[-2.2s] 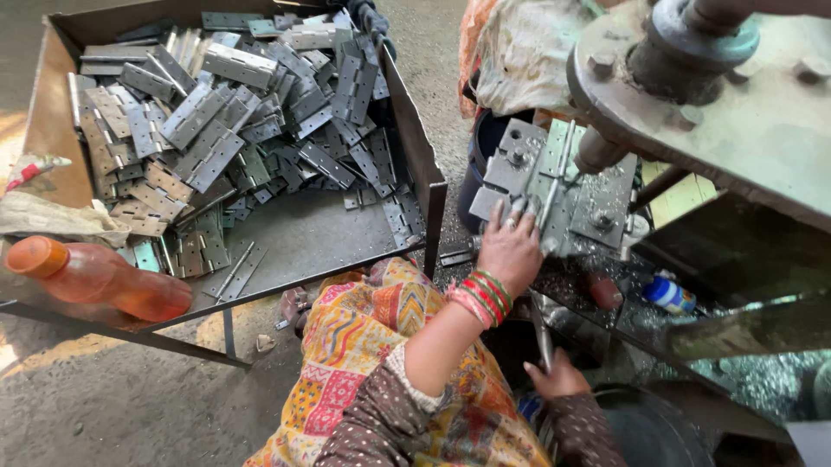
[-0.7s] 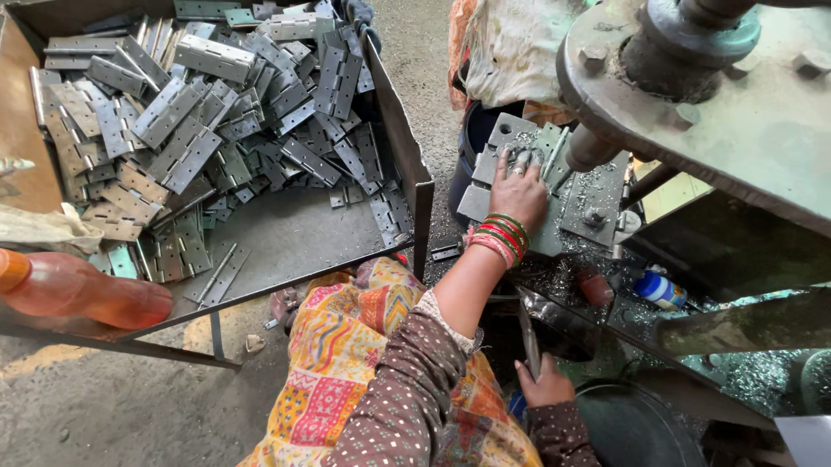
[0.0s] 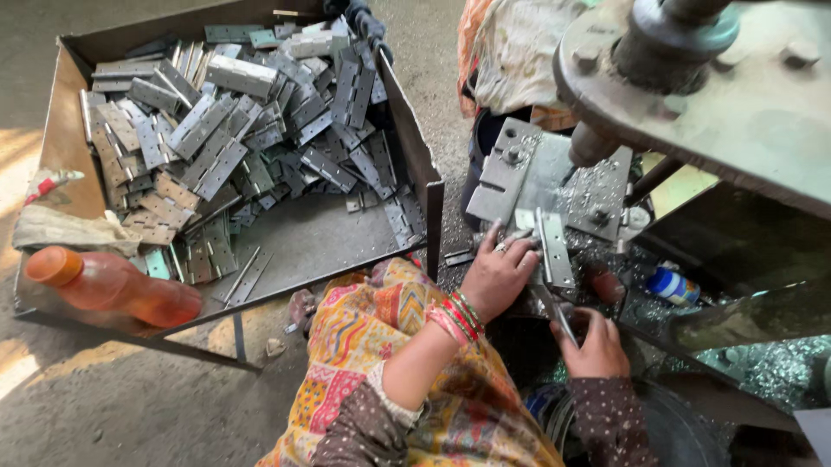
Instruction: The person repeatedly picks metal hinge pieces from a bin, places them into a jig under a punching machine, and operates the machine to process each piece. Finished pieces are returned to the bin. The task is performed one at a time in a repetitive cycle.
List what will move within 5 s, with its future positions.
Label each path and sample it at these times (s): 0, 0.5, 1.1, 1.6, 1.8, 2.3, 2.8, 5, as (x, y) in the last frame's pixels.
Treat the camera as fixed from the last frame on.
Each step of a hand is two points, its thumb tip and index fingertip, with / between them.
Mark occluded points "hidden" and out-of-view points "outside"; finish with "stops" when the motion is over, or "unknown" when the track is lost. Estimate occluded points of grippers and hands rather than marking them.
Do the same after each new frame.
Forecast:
steel butt hinge: (543, 246) (530, 213) (545, 205) (544, 205) (542, 202) (540, 190) (538, 181) (553, 156)
metal machine lever handle: (560, 318) (556, 316) (555, 319) (551, 317) (540, 334) (549, 328) (548, 318) hidden
left hand: (534, 262)/(535, 252) (539, 223)/(522, 194) (544, 228)/(533, 206) (535, 222)/(530, 207) (534, 222)/(528, 207) (532, 217)/(525, 201) (531, 213)/(528, 200) (362, 199)/(345, 195)
right hand: (554, 324)/(581, 314) (555, 327)/(578, 316) (541, 338)/(568, 323) (536, 347)/(568, 335) (529, 355)/(557, 343) (534, 351)/(564, 344) (533, 350)/(562, 347) unknown

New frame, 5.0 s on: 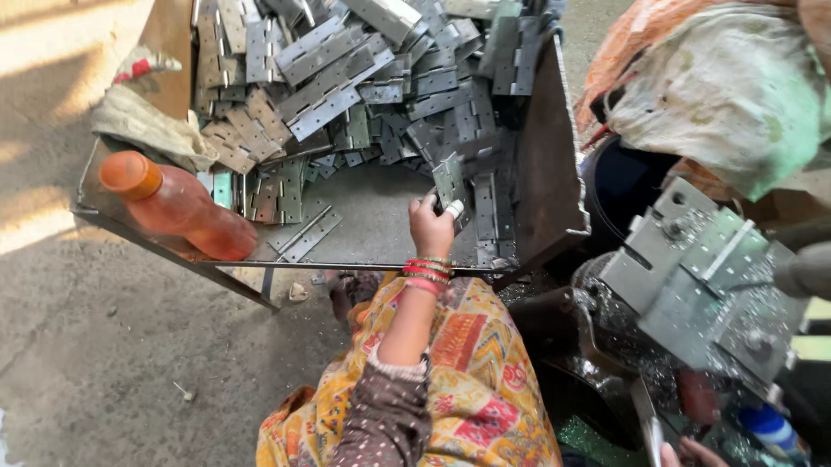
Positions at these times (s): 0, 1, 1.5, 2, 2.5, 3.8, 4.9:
steel butt hinge: (449, 184) (704, 309) (706, 319) (711, 316) (705, 308) (727, 247) (708, 315)
metal machine lever handle: hidden (648, 411) (647, 412) (640, 416) (606, 406) (613, 403) (629, 403)
left hand: (460, 201)/(440, 189) (632, 320)/(663, 304) (640, 346)/(658, 295) (665, 332)/(660, 303) (664, 322)/(658, 297) (681, 280)/(679, 264) (722, 342)/(728, 327)

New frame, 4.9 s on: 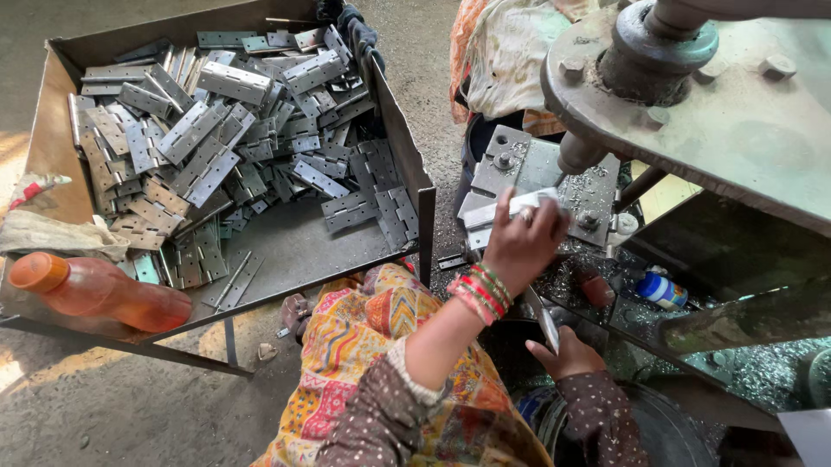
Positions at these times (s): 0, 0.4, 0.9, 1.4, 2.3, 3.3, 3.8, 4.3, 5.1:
steel butt hinge: (512, 214) (526, 230) (530, 220) (531, 199) (533, 176) (544, 165) stops
steel butt hinge: (348, 211) (348, 211) (348, 211) (348, 211) (348, 211) (348, 211) (315, 218) (528, 226) (534, 226)
metal machine lever handle: (544, 322) (542, 327) (531, 347) (530, 343) (540, 325) (549, 330) (554, 333) (544, 332) (546, 331)
left hand: (551, 234)/(550, 222) (521, 260)/(513, 228) (521, 243)/(516, 224) (522, 225)/(516, 210) (522, 215)/(523, 203) (344, 219)/(310, 204) (316, 221)/(316, 205) (536, 284)/(547, 256) (544, 257)/(526, 230)
right hand: (529, 345)/(557, 346) (528, 349)/(558, 346) (521, 369)/(546, 363) (520, 364)/(546, 360) (528, 359)/(558, 357) unknown

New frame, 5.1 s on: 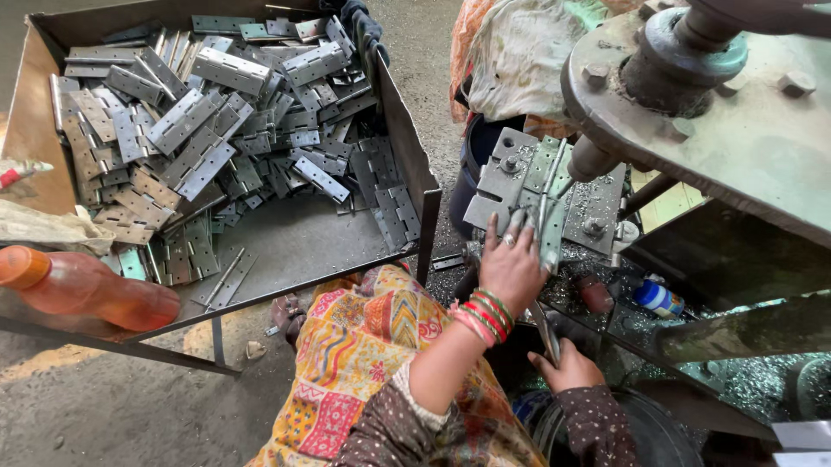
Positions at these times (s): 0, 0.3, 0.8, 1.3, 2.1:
steel butt hinge: (540, 227) (538, 215) (540, 218) (537, 206) (545, 168)
left hand: (550, 259)/(532, 230) (538, 242)/(527, 224) (532, 242)/(525, 231) (527, 232)/(523, 222) (537, 205)/(535, 199)

